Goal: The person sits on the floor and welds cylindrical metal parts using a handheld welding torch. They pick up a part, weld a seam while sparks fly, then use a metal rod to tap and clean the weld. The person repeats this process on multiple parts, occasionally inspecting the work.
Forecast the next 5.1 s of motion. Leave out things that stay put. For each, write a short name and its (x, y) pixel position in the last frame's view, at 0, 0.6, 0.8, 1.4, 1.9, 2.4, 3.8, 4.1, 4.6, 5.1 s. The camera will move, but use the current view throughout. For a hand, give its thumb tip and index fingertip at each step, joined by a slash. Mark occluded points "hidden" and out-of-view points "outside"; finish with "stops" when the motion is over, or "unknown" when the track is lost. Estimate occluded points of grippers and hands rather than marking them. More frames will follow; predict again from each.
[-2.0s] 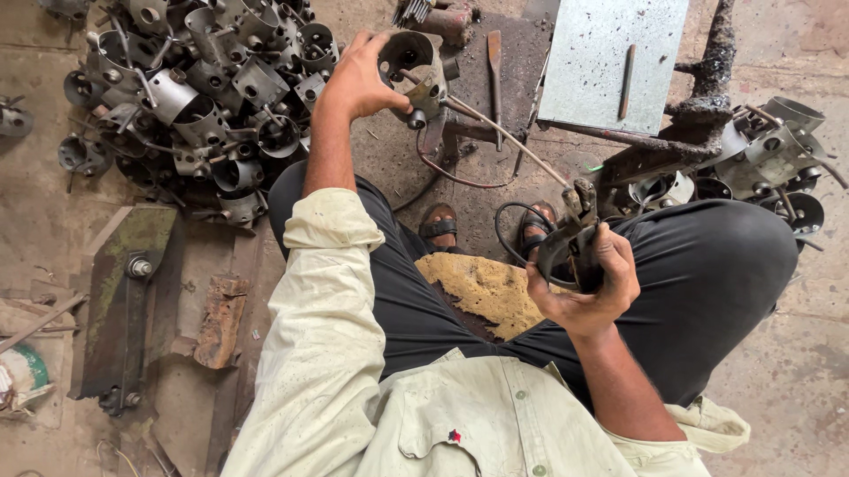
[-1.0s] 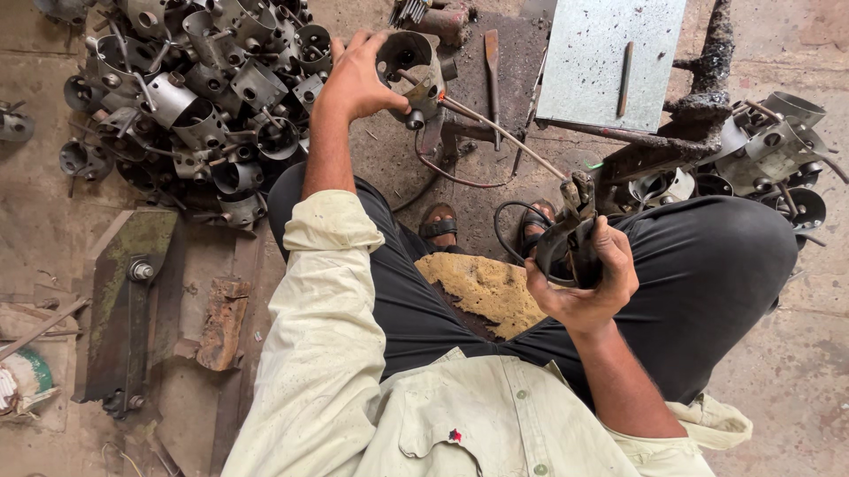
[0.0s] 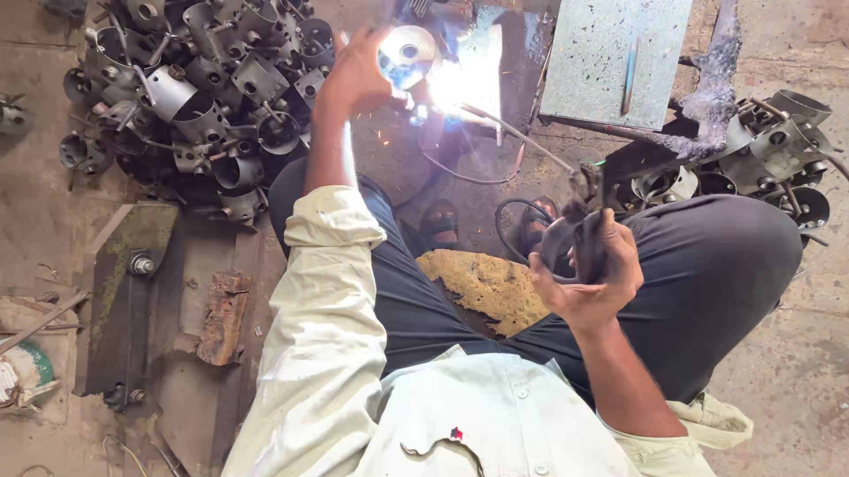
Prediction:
right hand: (539, 252)/(610, 216) (536, 256)/(603, 220) (535, 257)/(601, 219) (531, 254)/(598, 216) (536, 254)/(609, 230) (530, 255)/(596, 219) (525, 257)/(585, 222) stops

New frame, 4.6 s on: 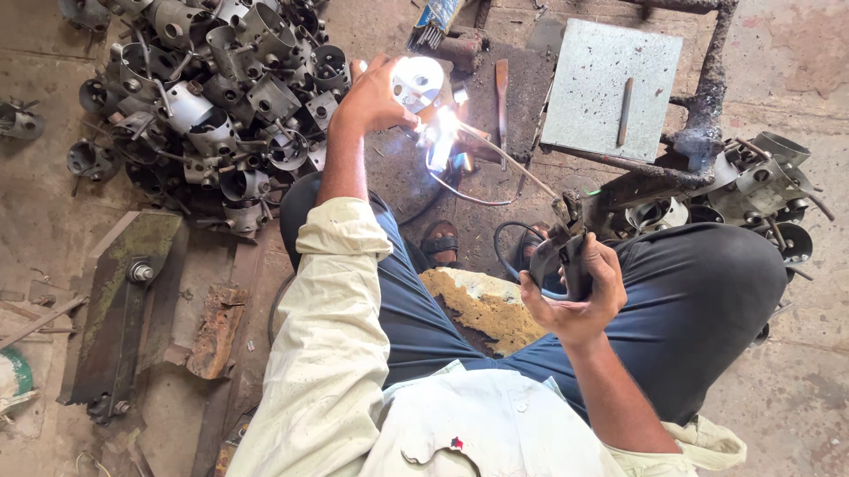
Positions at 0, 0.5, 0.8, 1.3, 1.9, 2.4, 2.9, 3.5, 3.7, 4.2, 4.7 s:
perforated metal cylinder with pipe stubs: (421, 90) (421, 90) (424, 91) (422, 88) (430, 98) (327, 88) (298, 38) (139, 25) hidden hidden hidden
welding electrode holder with rod and cable: (568, 252) (568, 251) (568, 250) (616, 237) (692, 201) (696, 192) (695, 227) (685, 250) (688, 252) (674, 330) (617, 338)
left hand: (411, 129)/(398, 58) (410, 125)/(407, 61) (414, 123)/(404, 60) (412, 127)/(405, 54) (424, 132)/(396, 75) (352, 116)/(291, 65) (278, 63)/(286, 46) (219, 82)/(212, 52) (219, 30)/outside (301, 13)/(313, 4) (353, 37)/(357, 30)
right hand: (525, 273)/(583, 241) (526, 270)/(583, 240) (524, 269)/(581, 236) (563, 260)/(626, 240) (647, 219)/(706, 209) (665, 223)/(715, 208) (710, 235)/(678, 223) (718, 248)/(684, 232) (745, 259)/(715, 238) (717, 344)/(688, 328) (657, 344)/(623, 342)

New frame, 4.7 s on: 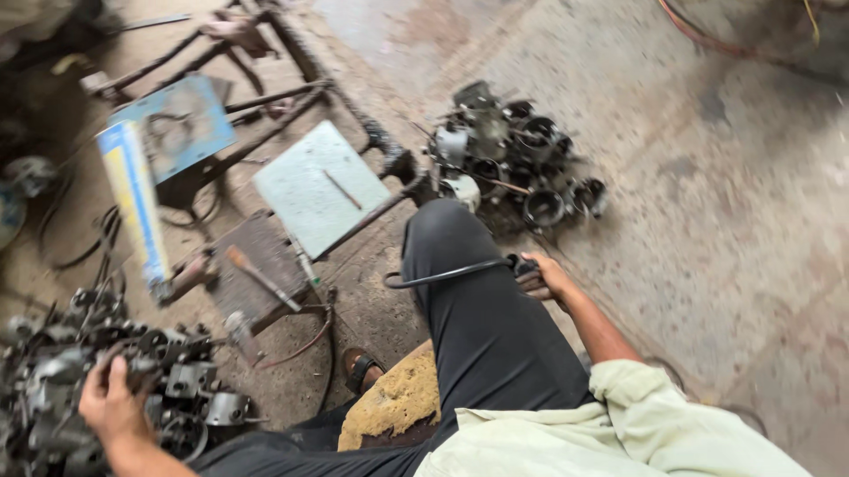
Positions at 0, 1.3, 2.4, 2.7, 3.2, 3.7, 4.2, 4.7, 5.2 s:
perforated metal cylinder with pipe stubs: hidden (512, 231) (381, 89) (206, 309) (222, 320) (199, 318) (194, 308) (185, 317) (185, 323)
flat-tipped metal chisel rod: (261, 277) (261, 277) (261, 277) (261, 277) (261, 277) (259, 261) (224, 271) (178, 284) (183, 292)
left hand: (116, 360)/(117, 352) (238, 315)/(231, 305) (128, 386)/(123, 376) (176, 392)/(124, 401) (249, 335)/(159, 341) (227, 326)/(150, 327) (230, 323)/(152, 310) (219, 329)/(139, 319) (217, 335)/(138, 321)
right hand: (527, 253)/(519, 272) (520, 226)/(533, 210) (419, 122)/(424, 128) (222, 284)/(232, 289) (258, 270)/(272, 260) (289, 265)/(291, 256) (218, 266)/(223, 254) (182, 277)/(176, 266) (186, 279)/(180, 278)

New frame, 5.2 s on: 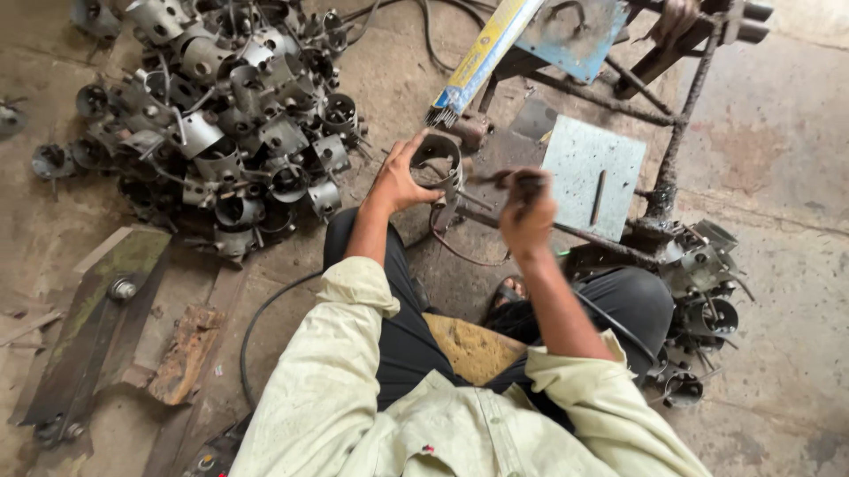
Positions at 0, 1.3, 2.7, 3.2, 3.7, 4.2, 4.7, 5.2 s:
perforated metal cylinder with pipe stubs: (436, 162) (432, 166) (437, 219) (449, 236) (454, 223) (475, 264) (495, 282) (500, 307)
flat-tipped metal chisel rod: (507, 179) (487, 188) (561, 255) (568, 262) (556, 269) (523, 311) (538, 322) (513, 348)
left hand: (439, 196)/(425, 123) (432, 201)/(421, 130) (465, 252)/(392, 191) (475, 274)/(404, 204) (467, 258)/(414, 211) (518, 306)/(428, 253) (512, 348)/(440, 269) (484, 358)/(532, 286)
right hand: (519, 175)/(521, 172) (502, 182)/(497, 180) (593, 252)/(585, 251) (588, 257)/(579, 254) (536, 274)/(539, 264) (495, 306)/(518, 266) (508, 331)/(537, 278) (505, 309)/(516, 288)

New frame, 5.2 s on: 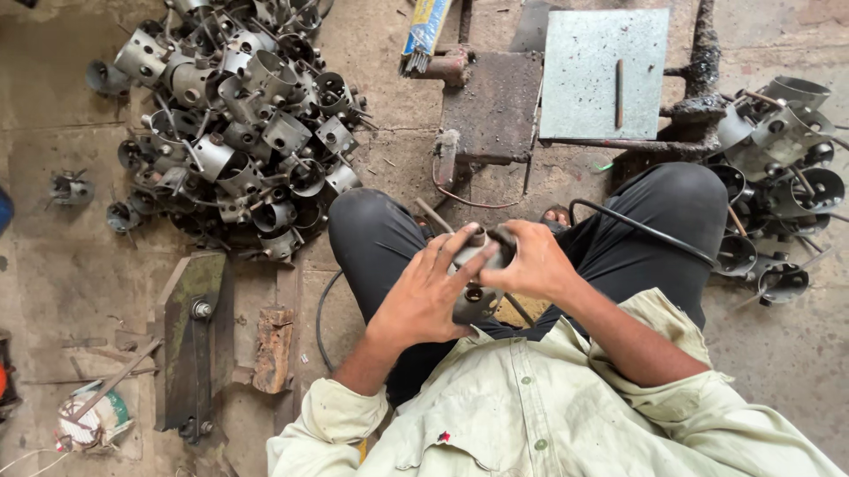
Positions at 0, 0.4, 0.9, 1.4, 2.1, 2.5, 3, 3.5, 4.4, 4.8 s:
perforated metal cylinder with pipe stubs: (478, 272) (426, 171) (424, 145) (420, 139) (418, 140) (415, 138) (415, 140) (416, 141) (411, 129) (418, 128)
flat-tipped metal chisel rod: (516, 305) (615, 167) (560, 186) (478, 157) (467, 139) (470, 116) (481, 105) (463, 174) (486, 85) (497, 95)
left hand: (473, 327)/(493, 245) (432, 209)/(399, 138) (427, 169)/(405, 105) (431, 167)/(402, 102) (429, 165)/(396, 102) (426, 166)/(394, 103) (425, 166)/(392, 104) (425, 164)/(392, 103) (434, 148)/(370, 102) (434, 155)/(374, 103)
right hand: (486, 272)/(499, 244) (611, 153)/(588, 156) (535, 183)/(530, 183) (476, 155)/(473, 143) (470, 136)/(466, 130) (465, 127)/(456, 124) (466, 120)/(458, 116) (466, 166)/(447, 151) (494, 108)/(498, 87) (702, 165)/(699, 172)

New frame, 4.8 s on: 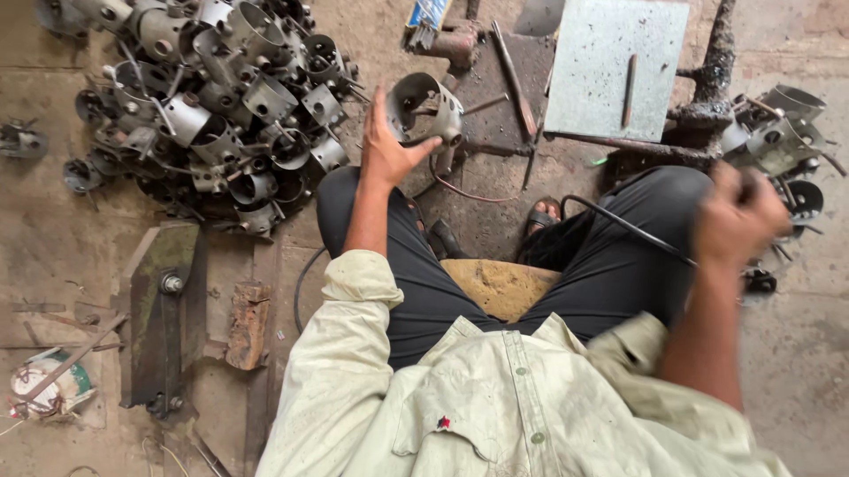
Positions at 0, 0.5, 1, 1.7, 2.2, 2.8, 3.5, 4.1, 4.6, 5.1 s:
welding electrode holder with rod and cable: hidden hidden outside (781, 157) (775, 176) (548, 272) (541, 271) (597, 241) (544, 269) (542, 267)
left hand: (440, 142)/(378, 79) (435, 140)/(373, 84) (429, 135)/(375, 81) (434, 135)/(378, 79) (432, 142)/(377, 85) (419, 127)/(383, 89) stops
right hand: (719, 180)/(713, 185) (691, 250)/(664, 250) outside (695, 176)/(819, 154) (688, 191)/(776, 168) (513, 280)/(559, 250) (510, 277)/(550, 246) (559, 259)/(606, 227) (514, 273)/(556, 248) (513, 274)/(553, 246)

